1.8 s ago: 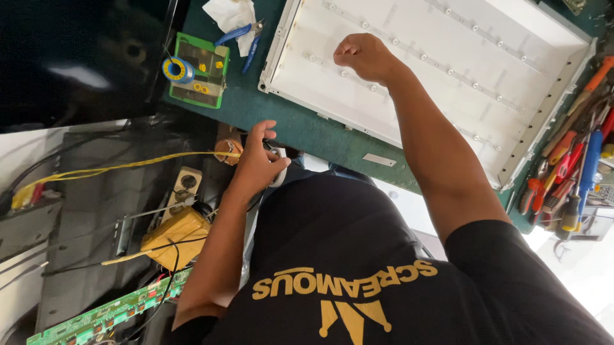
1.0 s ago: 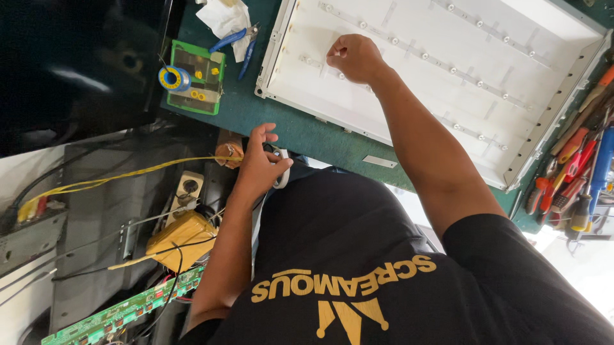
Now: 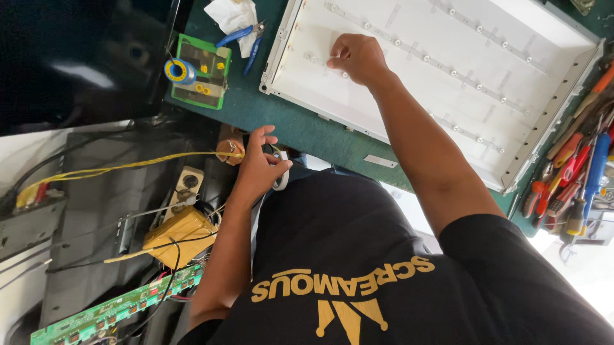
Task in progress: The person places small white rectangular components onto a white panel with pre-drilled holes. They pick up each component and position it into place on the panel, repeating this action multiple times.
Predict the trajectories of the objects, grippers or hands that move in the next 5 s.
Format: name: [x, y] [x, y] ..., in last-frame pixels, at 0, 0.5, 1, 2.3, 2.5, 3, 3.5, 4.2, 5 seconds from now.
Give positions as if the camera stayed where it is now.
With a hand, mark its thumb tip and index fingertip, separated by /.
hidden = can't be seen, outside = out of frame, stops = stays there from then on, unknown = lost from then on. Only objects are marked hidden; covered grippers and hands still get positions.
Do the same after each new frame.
white tape roll: [281, 171] [279, 178] [281, 180] [281, 188] [280, 186] [280, 186] [289, 160] [357, 185] [324, 233]
silver cutter blade: [381, 161] [381, 161] [381, 161] [381, 161] [381, 161] [381, 161] [381, 161] [381, 161] [365, 142]
left hand: [288, 162]/[273, 129] [286, 169]/[269, 137] [288, 171]/[271, 139] [287, 178]/[269, 145] [284, 177]/[266, 146] [285, 181]/[263, 154] [293, 170]/[273, 143] [351, 194]/[351, 164] [324, 235]/[324, 217]
right hand: [330, 64]/[336, 61] [333, 62]/[341, 44] [335, 59]/[343, 44] [334, 67]/[331, 63] [336, 89]/[325, 75] [338, 74]/[330, 50] [327, 113]/[329, 96] [364, 190]/[370, 185] [355, 163]/[369, 138]

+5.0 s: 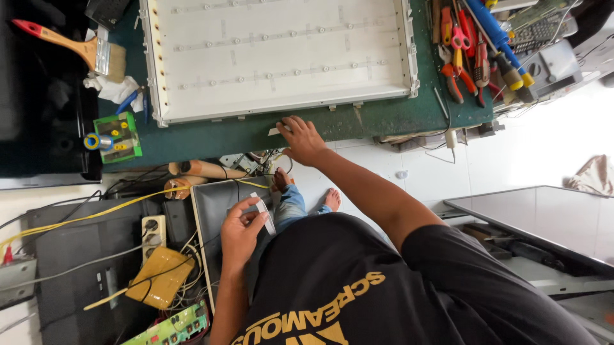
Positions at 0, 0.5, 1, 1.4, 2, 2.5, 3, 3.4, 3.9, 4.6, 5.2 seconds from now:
white tape roll: [264, 215] [261, 220] [258, 185] [245, 150] [222, 128] [217, 126] [216, 129] [219, 129] [211, 129] [203, 143] [205, 165]
silver cutter blade: [279, 130] [282, 135] [286, 141] [253, 137] [239, 111] [228, 107] [226, 115] [245, 118] [267, 132] stops
small translucent tape piece: hidden hidden hidden hidden hidden hidden hidden [225, 102] [218, 112] [212, 63] [202, 56]
left hand: [263, 216]/[256, 200] [266, 222]/[248, 201] [264, 184]/[249, 159] [250, 145]/[238, 117] [232, 126]/[226, 97] [225, 122]/[218, 93] [226, 126]/[217, 96] [230, 129]/[223, 90] [220, 136]/[207, 92] [209, 134]/[193, 109] [207, 156]/[194, 139]
right hand: [284, 152]/[277, 124] [288, 141]/[288, 140] [296, 152]/[295, 137] [260, 147]/[256, 136] [247, 116]/[244, 105] [237, 104]/[240, 107] [232, 111]/[238, 116] [246, 121]/[249, 123] [248, 106]/[251, 100] [212, 55]/[217, 57] [203, 46]/[207, 49]

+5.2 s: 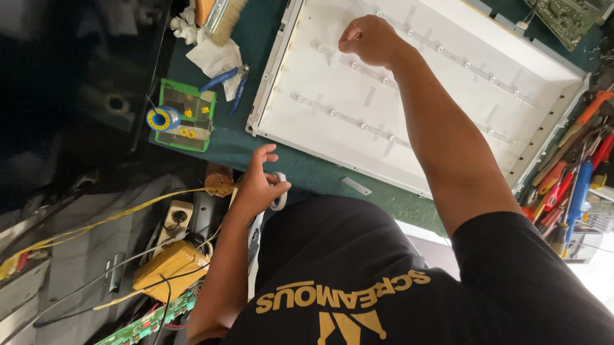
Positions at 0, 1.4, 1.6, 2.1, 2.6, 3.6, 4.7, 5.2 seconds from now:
white tape roll: [278, 191] [283, 186] [281, 187] [277, 196] [278, 197] [278, 200] [288, 200] [290, 192]
left hand: [286, 184]/[273, 148] [290, 179]/[277, 143] [288, 181]/[275, 144] [285, 191]/[270, 153] [285, 192]/[268, 155] [286, 194]/[270, 156] [294, 198]/[275, 168] [294, 198]/[283, 171]
right hand: [343, 47]/[343, 50] [334, 58]/[341, 47] [336, 60]/[341, 46] [339, 53]/[350, 28] [340, 51]/[350, 28] [339, 55]/[341, 53] [346, 64]/[336, 40] [346, 72]/[339, 43]

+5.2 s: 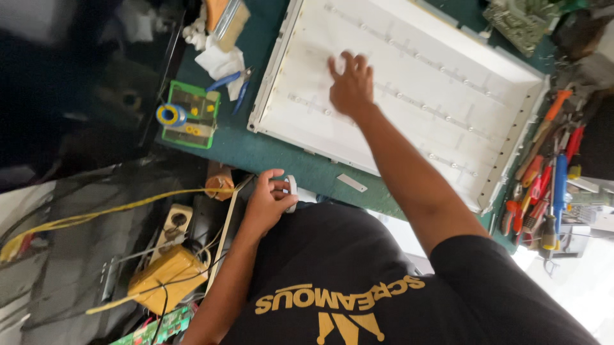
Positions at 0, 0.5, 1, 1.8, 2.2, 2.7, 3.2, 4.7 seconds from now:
white tape roll: [290, 193] [328, 192] [354, 249] [334, 270] [324, 265] [315, 238] [317, 216] [343, 279]
silver cutter blade: [352, 183] [352, 183] [352, 183] [352, 183] [352, 183] [352, 183] [333, 190] [377, 298]
left hand: [295, 197]/[283, 173] [330, 206]/[325, 178] [352, 260]/[352, 234] [334, 280]/[325, 259] [330, 268]/[326, 253] [323, 234]/[326, 221] [323, 214]/[319, 185] [353, 278]/[366, 252]
right hand: [338, 82]/[330, 58] [336, 202]/[337, 184] [360, 256]/[365, 245] [346, 272]/[348, 269] [342, 257]/[343, 256] [347, 197]/[355, 180] [338, 195]/[337, 192] [386, 291]/[379, 293]

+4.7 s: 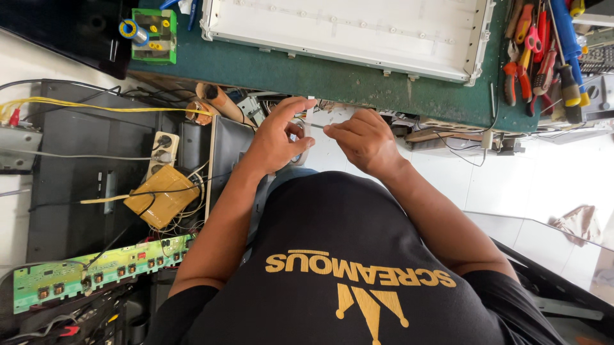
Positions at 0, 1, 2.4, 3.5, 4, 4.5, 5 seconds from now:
white tape roll: [299, 141] [287, 80] [247, 90] stops
silver cutter blade: [318, 126] hidden [360, 93] stops
small translucent tape piece: hidden [299, 62] outside outside stops
left hand: [311, 140]/[312, 102] [293, 94]/[293, 52] [252, 85]/[246, 65] stops
right hand: [333, 127]/[329, 133] [302, 59]/[306, 55] outside outside outside stops

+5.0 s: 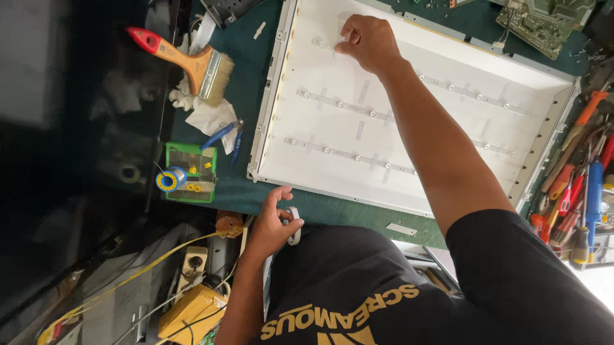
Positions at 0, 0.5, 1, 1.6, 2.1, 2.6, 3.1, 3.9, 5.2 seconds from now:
white tape roll: [294, 226] [292, 231] [292, 231] [294, 228] [293, 230] [293, 232] [292, 232] [291, 231] [319, 215]
left hand: [299, 221]/[290, 189] [298, 226]/[289, 195] [298, 227]/[287, 196] [300, 223]/[289, 192] [299, 225]/[289, 195] [299, 228]/[289, 196] [299, 227]/[289, 195] [296, 225]/[273, 201] [325, 208]/[319, 200]
right hand: [338, 50]/[346, 41] [342, 41]/[347, 27] [343, 43]/[349, 26] [342, 45]/[349, 25] [349, 33]/[348, 35] [340, 44]/[346, 48] [349, 46]/[347, 53] [347, 54]/[339, 30] [392, 237]/[410, 221]

